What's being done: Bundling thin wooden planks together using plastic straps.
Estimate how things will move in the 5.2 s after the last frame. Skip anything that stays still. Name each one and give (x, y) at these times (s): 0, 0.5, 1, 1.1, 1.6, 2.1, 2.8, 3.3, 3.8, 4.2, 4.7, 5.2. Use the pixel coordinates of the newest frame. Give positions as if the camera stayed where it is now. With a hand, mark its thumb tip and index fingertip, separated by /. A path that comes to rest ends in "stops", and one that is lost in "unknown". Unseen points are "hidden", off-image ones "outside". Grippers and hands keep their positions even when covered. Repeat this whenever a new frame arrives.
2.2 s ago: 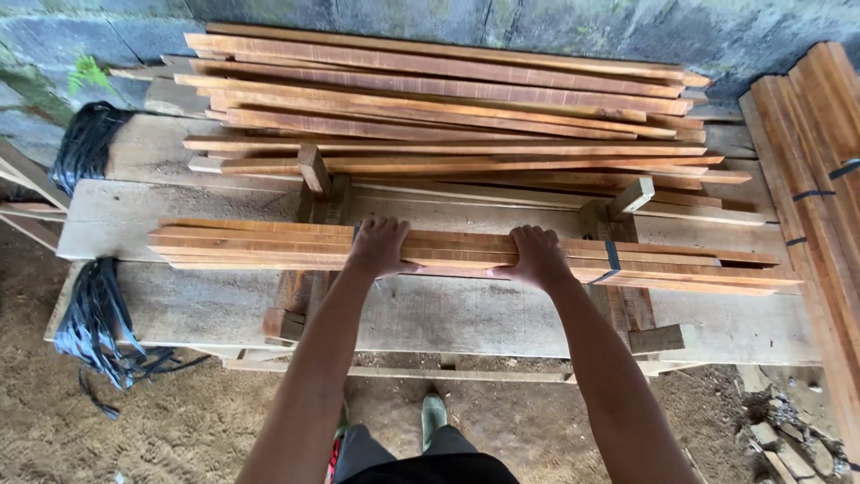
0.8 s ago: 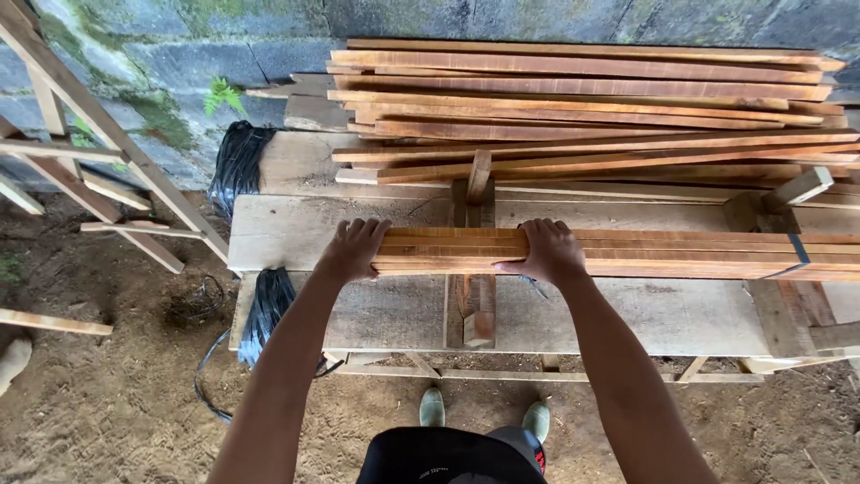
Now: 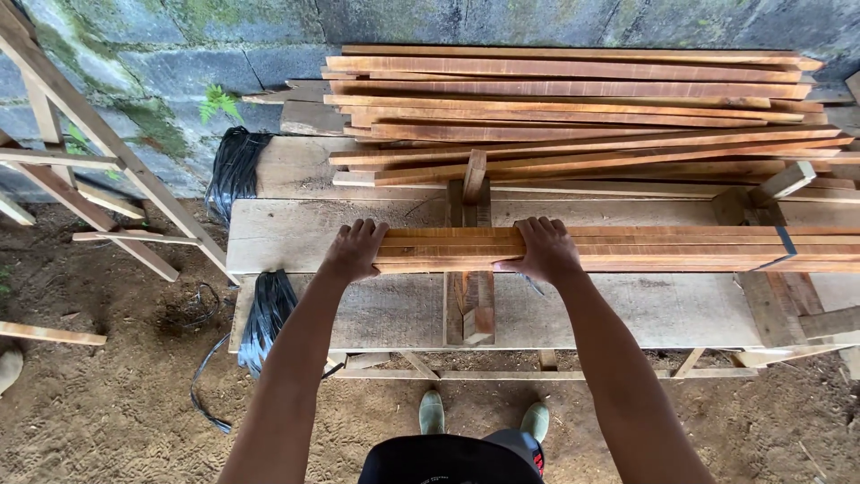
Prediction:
left hand: (372, 271)/(382, 229) (382, 272)/(375, 231) (383, 275)/(378, 233) (383, 275)/(379, 232) (443, 275)/(445, 225) (444, 276)/(444, 228) (513, 277)/(510, 233) (533, 273)/(523, 222) (534, 269)/(519, 223) (536, 267)/(515, 224) (565, 265)/(549, 230) (576, 267)/(552, 231)
right hand: (501, 267)/(520, 229) (502, 267)/(523, 231) (501, 268)/(520, 232) (500, 268)/(520, 233) (501, 268)/(521, 233) (497, 269)/(517, 235) (521, 275)/(522, 228) (657, 266)/(661, 230) (700, 267)/(714, 236) stops

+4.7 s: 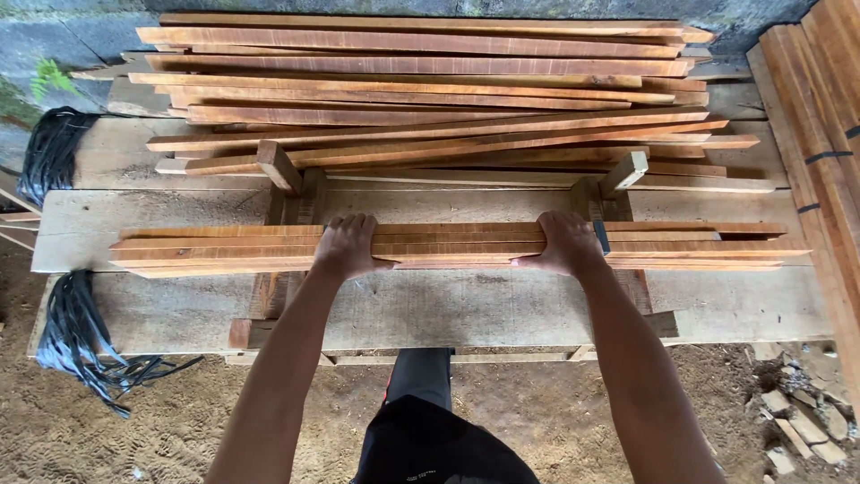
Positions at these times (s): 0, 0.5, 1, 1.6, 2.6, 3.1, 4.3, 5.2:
strapped bundle of thin wooden planks: (454, 245) (455, 249) (454, 265) (455, 256) (460, 245) stops
left hand: (388, 267)/(370, 229) (392, 270)/(372, 230) (388, 290)/(367, 249) (394, 264)/(385, 228) (445, 246)/(444, 214) (402, 250)/(393, 220) stops
right hand: (520, 267)/(544, 233) (520, 272)/(544, 237) (521, 288)/(542, 253) (523, 263)/(537, 229) (453, 246)/(457, 214) (512, 250)/(535, 216) stops

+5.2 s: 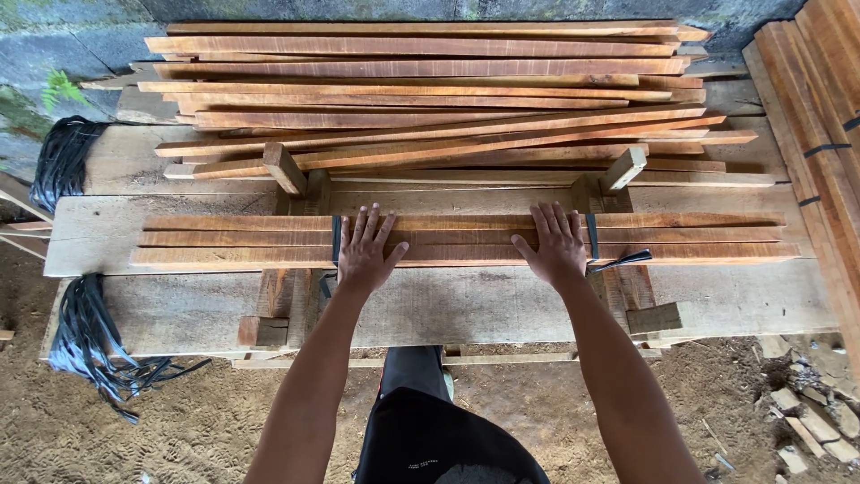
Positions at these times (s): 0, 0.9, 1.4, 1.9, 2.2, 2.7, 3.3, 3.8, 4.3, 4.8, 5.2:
left hand: (405, 246)/(393, 214) (413, 275)/(398, 227) (368, 263)/(398, 222) (373, 246)/(386, 226) (417, 261)/(403, 209) (426, 250)/(438, 208) (411, 259)/(379, 215) (414, 265)/(380, 223) (412, 269)/(382, 230) (414, 242)/(387, 213) (407, 232)/(388, 199)
right hand: (512, 240)/(533, 210) (513, 267)/(531, 225) (543, 258)/(531, 217) (553, 259)/(552, 215) (515, 262)/(541, 204) (499, 253)/(491, 201) (528, 258)/(544, 216) (522, 263)/(549, 222) (525, 272)/(549, 237) (526, 248)/(541, 217) (519, 230)/(537, 201)

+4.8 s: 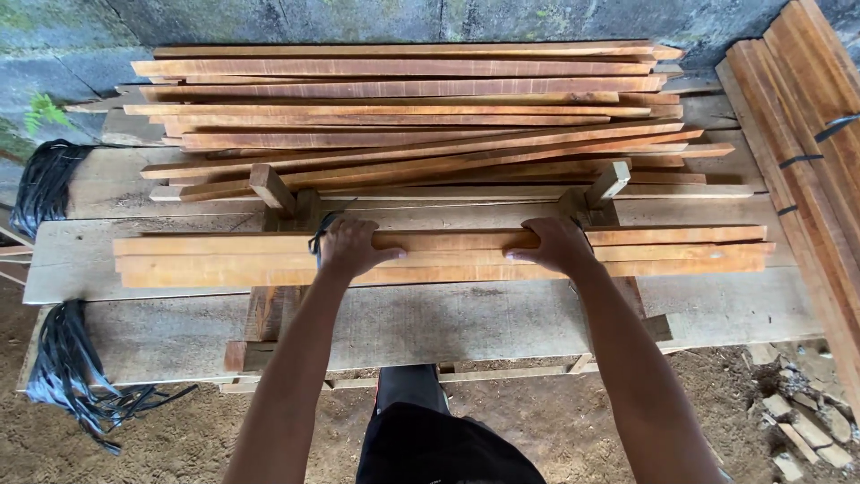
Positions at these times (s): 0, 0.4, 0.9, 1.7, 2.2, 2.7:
strapped bundle of thin wooden planks: (443, 255) (444, 244) (451, 244) (445, 241) (450, 253) (466, 244)
left hand: (402, 255)/(374, 226) (395, 245)/(375, 213) (396, 258)/(376, 214) (397, 260)/(386, 226) (417, 295)/(421, 293) (388, 253)/(394, 267)
right hand: (512, 257)/(526, 227) (505, 240)/(522, 212) (504, 239)/(522, 212) (505, 241)/(523, 215) (493, 216)/(505, 219) (476, 215)/(482, 226)

